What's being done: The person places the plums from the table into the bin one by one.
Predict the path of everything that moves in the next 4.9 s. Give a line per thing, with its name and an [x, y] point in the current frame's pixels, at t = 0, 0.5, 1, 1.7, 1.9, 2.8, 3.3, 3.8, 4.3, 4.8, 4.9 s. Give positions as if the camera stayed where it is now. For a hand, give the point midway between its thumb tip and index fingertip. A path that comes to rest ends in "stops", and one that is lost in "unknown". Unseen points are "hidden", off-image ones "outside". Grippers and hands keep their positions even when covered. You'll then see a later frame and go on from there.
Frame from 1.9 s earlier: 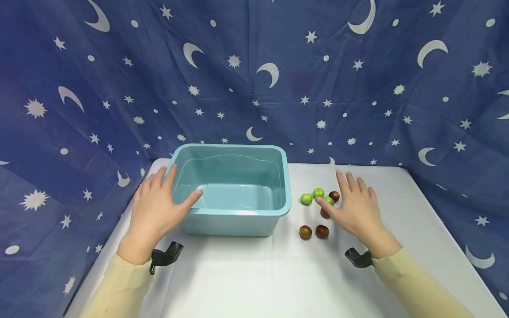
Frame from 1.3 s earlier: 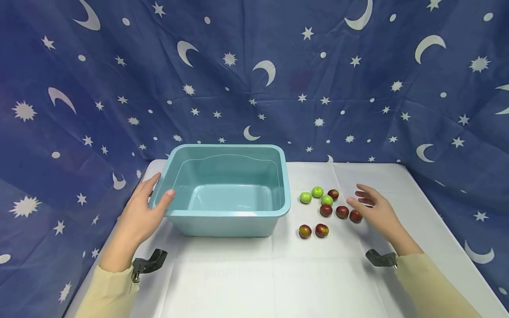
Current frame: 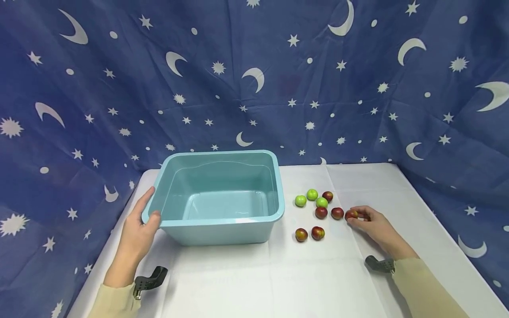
red plum with a yellow-green patch: [352, 216] [351, 215] [352, 214] [351, 214] [351, 211] [290, 159] [243, 162] [227, 181] [224, 183] [219, 186] [219, 186]
right hand: [348, 214] [347, 214] [348, 212] [349, 211] [350, 208] [292, 154] [248, 156] [234, 176] stops

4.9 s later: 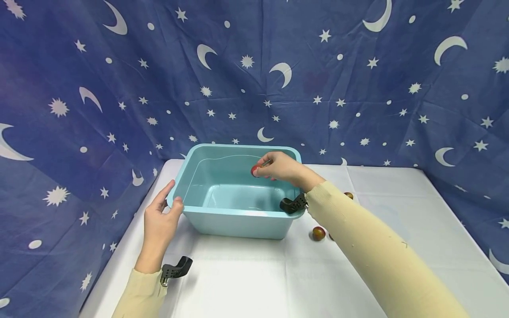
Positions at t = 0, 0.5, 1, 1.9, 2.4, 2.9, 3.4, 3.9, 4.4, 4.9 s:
red plum with a yellow-green patch: [256, 170] [209, 198] stops
dark red plum: [357, 215] [357, 215] [357, 215] [357, 215] [358, 215] [358, 215] [358, 213] [358, 187] [337, 155] [316, 136]
right hand: [255, 171] [256, 168] [300, 159] [357, 205] [356, 211] [356, 213] [357, 211] [358, 184] [336, 153] [313, 135]

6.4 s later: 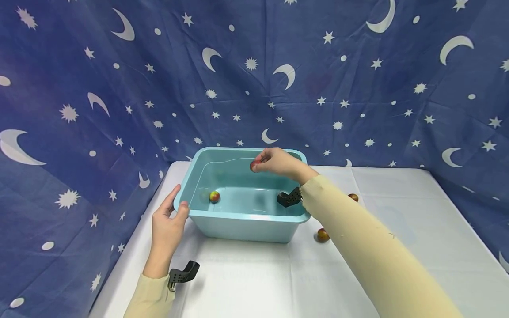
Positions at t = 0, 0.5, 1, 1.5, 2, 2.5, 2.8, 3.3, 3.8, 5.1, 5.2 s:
dark red plum: [255, 165] [254, 169] [288, 211] stops
red plum with yellowish tinge: [345, 215] [345, 215] [345, 215] [345, 215] [345, 215] [345, 215] [345, 215] [345, 215] [345, 216] [348, 187] [347, 182]
right hand: [254, 167] [252, 169] [256, 160] [297, 154] [329, 182] [346, 206] [347, 211] [346, 214] [346, 215] [347, 187] [347, 182]

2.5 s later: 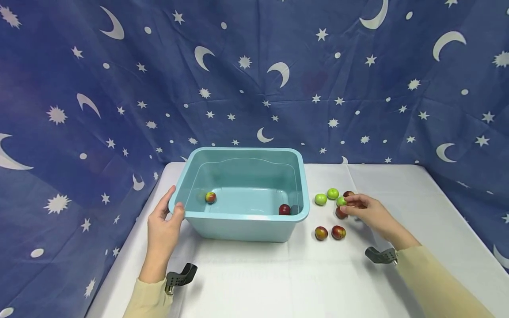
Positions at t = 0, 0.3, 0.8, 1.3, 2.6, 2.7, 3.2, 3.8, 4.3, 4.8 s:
red plum with yellowish tinge: [341, 212] [341, 212] [342, 212] [342, 213] [344, 185] [343, 180] [331, 156] [301, 139] [271, 146] [254, 165]
right hand: [342, 204] [343, 209] [343, 212] [342, 213] [343, 185] [343, 180] [329, 156] [297, 139] [269, 146] [254, 166]

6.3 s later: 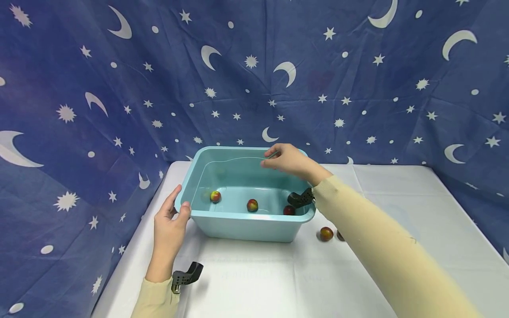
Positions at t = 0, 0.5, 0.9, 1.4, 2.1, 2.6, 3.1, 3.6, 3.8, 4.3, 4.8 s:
red and yellow plum: [340, 235] [340, 235] [340, 235] [340, 235] [340, 235] [344, 231] [344, 230] [345, 227] [345, 226] [348, 202] [337, 171]
right hand: [263, 161] [298, 155] [328, 181] [337, 208] [341, 226] [340, 230] [340, 230] [342, 227] [342, 225] [345, 202] [334, 173]

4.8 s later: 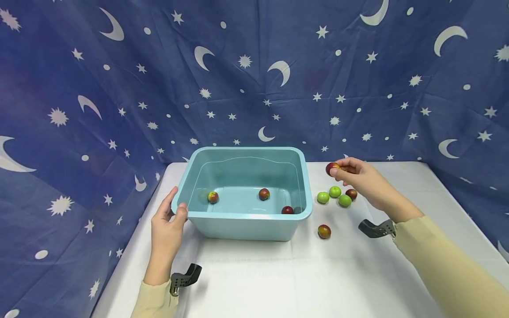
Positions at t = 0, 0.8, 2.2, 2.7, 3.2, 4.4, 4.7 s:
red and yellow plum: [332, 169] [288, 140] [248, 171] [249, 176] [249, 176] [284, 194] [284, 194]
right hand: [330, 171] [284, 139] [247, 172] [247, 178] [247, 177] [309, 171] [320, 192]

